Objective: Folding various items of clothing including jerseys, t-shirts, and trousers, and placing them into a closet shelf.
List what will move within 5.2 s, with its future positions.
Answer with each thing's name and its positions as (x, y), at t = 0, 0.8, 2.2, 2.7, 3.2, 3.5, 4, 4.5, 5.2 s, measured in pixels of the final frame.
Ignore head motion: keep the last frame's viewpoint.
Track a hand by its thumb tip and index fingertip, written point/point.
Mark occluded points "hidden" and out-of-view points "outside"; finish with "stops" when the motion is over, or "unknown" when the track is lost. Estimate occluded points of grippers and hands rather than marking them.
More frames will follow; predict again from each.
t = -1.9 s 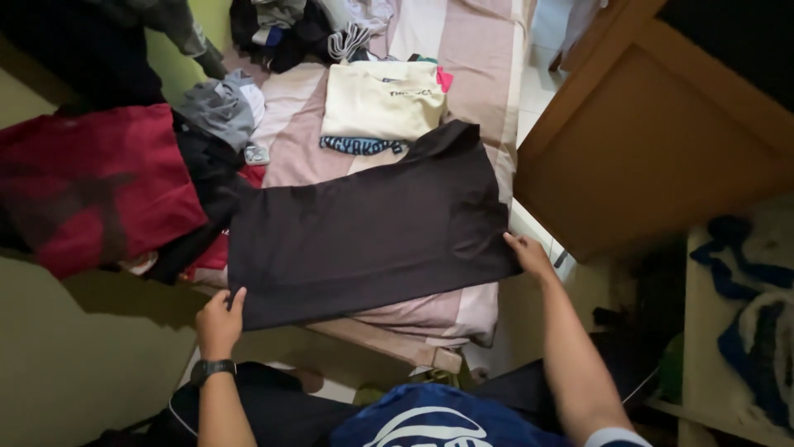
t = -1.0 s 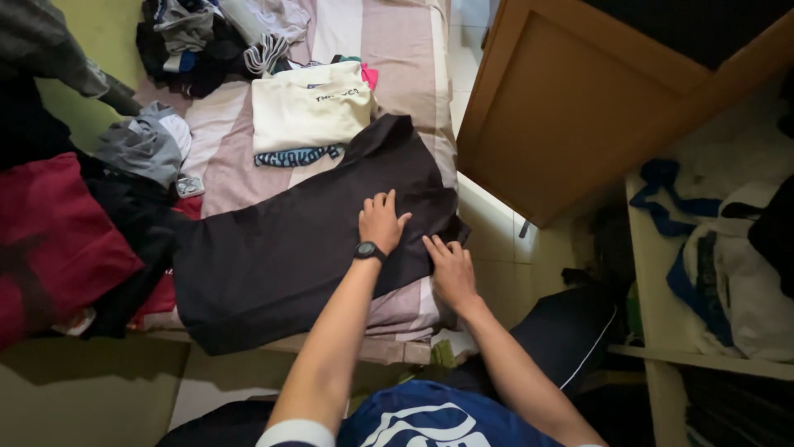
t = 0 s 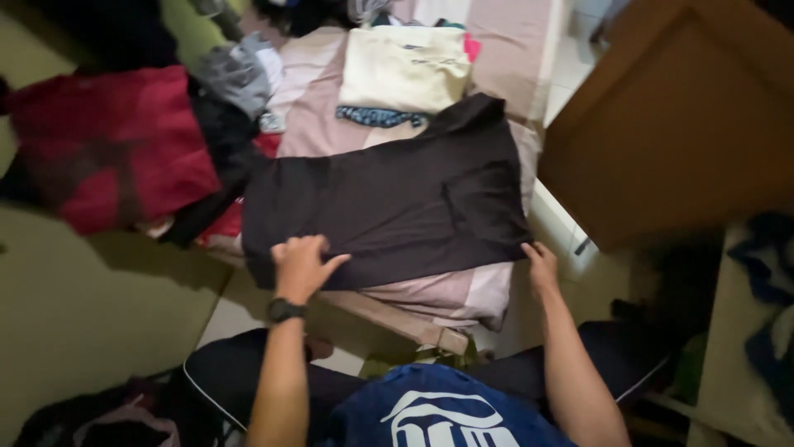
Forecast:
black t-shirt: (391, 209) (379, 209) (390, 241) (365, 225) (376, 245) (369, 235) (370, 231) (386, 231) (358, 245)
left hand: (346, 258)/(323, 249) (247, 256)/(234, 253) (286, 205)/(280, 191) (262, 205)/(251, 196) (249, 224)/(249, 208) (231, 212)/(240, 198) (233, 206)/(233, 200) (241, 210)/(245, 201) (375, 200)/(365, 187)
right hand: (522, 244)/(527, 241) (531, 240)/(538, 236) (475, 140)/(476, 137) (486, 121)/(480, 124) (498, 223)/(510, 209) (512, 237)/(523, 223) (506, 251)/(513, 249) (529, 256)/(533, 253) (465, 268)/(488, 253)

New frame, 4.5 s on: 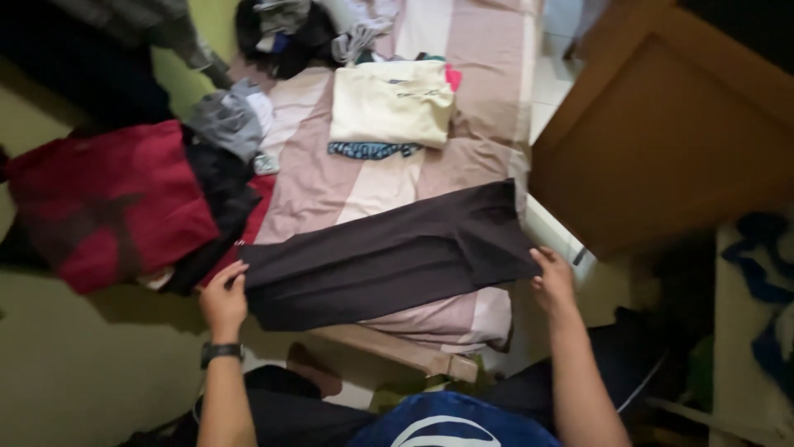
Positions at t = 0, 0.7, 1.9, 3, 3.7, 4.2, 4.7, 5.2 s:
black t-shirt: (387, 261) (363, 282) (345, 295) (344, 301) (348, 278) (338, 288) (327, 291) (327, 286)
left hand: (241, 275)/(243, 264) (369, 235)/(356, 224) (463, 198)/(457, 200) (474, 206)/(468, 193) (245, 309)/(230, 286) (251, 287)/(237, 268) (407, 299)/(422, 279) (420, 294)/(426, 286)
right hand: (532, 253)/(535, 249) (473, 279)/(491, 259) (491, 290)/(490, 289) (489, 296)/(502, 294) (417, 285)/(430, 250) (417, 300)/(429, 268) (470, 299)/(472, 266) (482, 293)/(480, 284)

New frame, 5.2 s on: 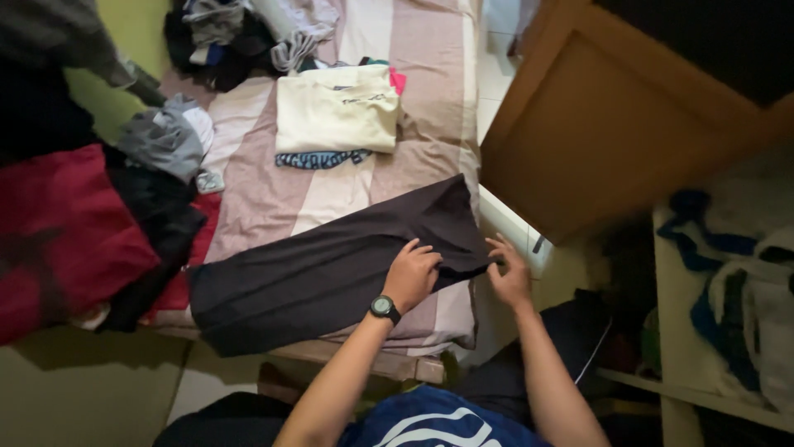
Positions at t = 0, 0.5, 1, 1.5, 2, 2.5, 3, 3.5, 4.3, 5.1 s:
black t-shirt: (337, 271) (336, 273) (341, 269) (348, 268) (345, 272) (341, 268) (376, 256) (383, 246) (396, 234) (395, 241)
left hand: (434, 268)/(439, 261) (411, 234)/(407, 230) (417, 222)/(391, 203) (426, 233)/(421, 211) (250, 311)/(244, 304) (225, 319)/(207, 322) (299, 271)/(277, 249) (406, 233)/(387, 204) (450, 221)/(449, 202) (371, 274)/(330, 259)
right hand: (491, 263)/(489, 255) (457, 224)/(459, 219) (455, 208)/(470, 188) (446, 209)/(454, 183) (332, 269)/(328, 237) (246, 298)/(243, 279) (329, 249)/(294, 246) (410, 224)/(398, 207) (503, 190)/(493, 178) (389, 240)/(422, 211)

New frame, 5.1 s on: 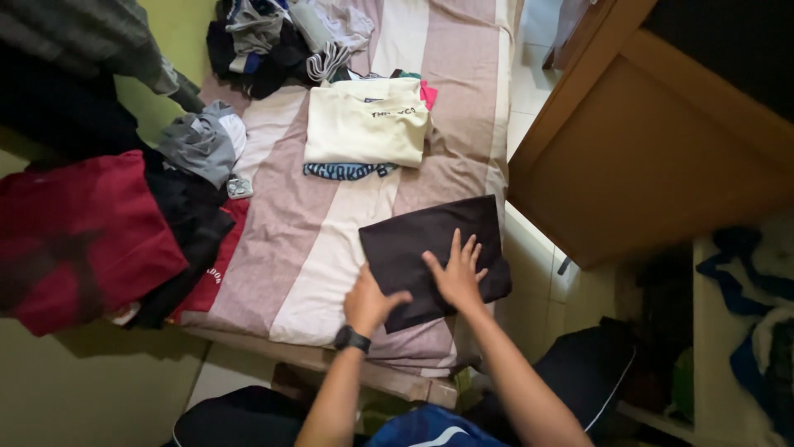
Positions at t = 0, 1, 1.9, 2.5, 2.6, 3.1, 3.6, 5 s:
black t-shirt: (432, 258) (536, 246) (376, 256) (396, 270) (399, 271) (403, 277) (403, 270) (403, 277)
left hand: (406, 289)/(366, 272) (559, 289)/(570, 272) (358, 336)/(371, 325) (333, 250)/(340, 249) (337, 252)/(344, 242) (344, 237)/(340, 233) (348, 226)/(343, 230) (349, 239)/(353, 235)
right hand: (425, 257)/(460, 230) (536, 264)/(548, 268) (445, 220)/(409, 226) (410, 218)/(440, 191) (409, 211)/(431, 196) (411, 206)/(424, 205) (417, 209)/(446, 219) (419, 217)/(417, 215)

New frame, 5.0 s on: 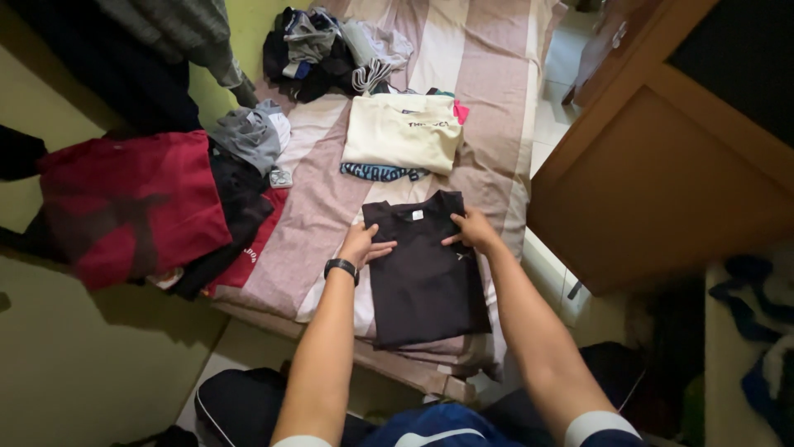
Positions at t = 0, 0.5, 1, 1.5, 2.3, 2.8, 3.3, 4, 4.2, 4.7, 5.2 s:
black t-shirt: (424, 271) (475, 281) (635, 407) outside hidden hidden outside outside hidden hidden hidden
left hand: (377, 223)/(380, 221) (403, 243)/(413, 237) (472, 301)/(492, 306) outside outside outside outside outside outside outside outside
right hand: (451, 215)/(448, 212) (545, 256)/(540, 244) (646, 389)/(654, 366) outside outside outside outside outside outside outside outside

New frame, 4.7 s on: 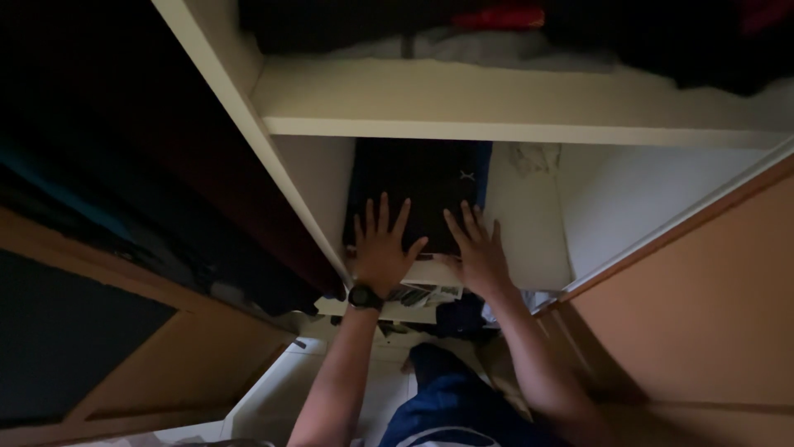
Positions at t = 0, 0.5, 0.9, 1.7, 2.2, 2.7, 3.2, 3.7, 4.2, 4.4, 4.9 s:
left hand: (425, 238)/(406, 198) (412, 176)/(393, 155) (442, 150)/(419, 123) outside outside outside outside outside outside outside outside
right hand: (433, 259)/(446, 213) (413, 216)/(430, 177) (411, 210)/(423, 175) outside outside outside outside outside outside outside outside

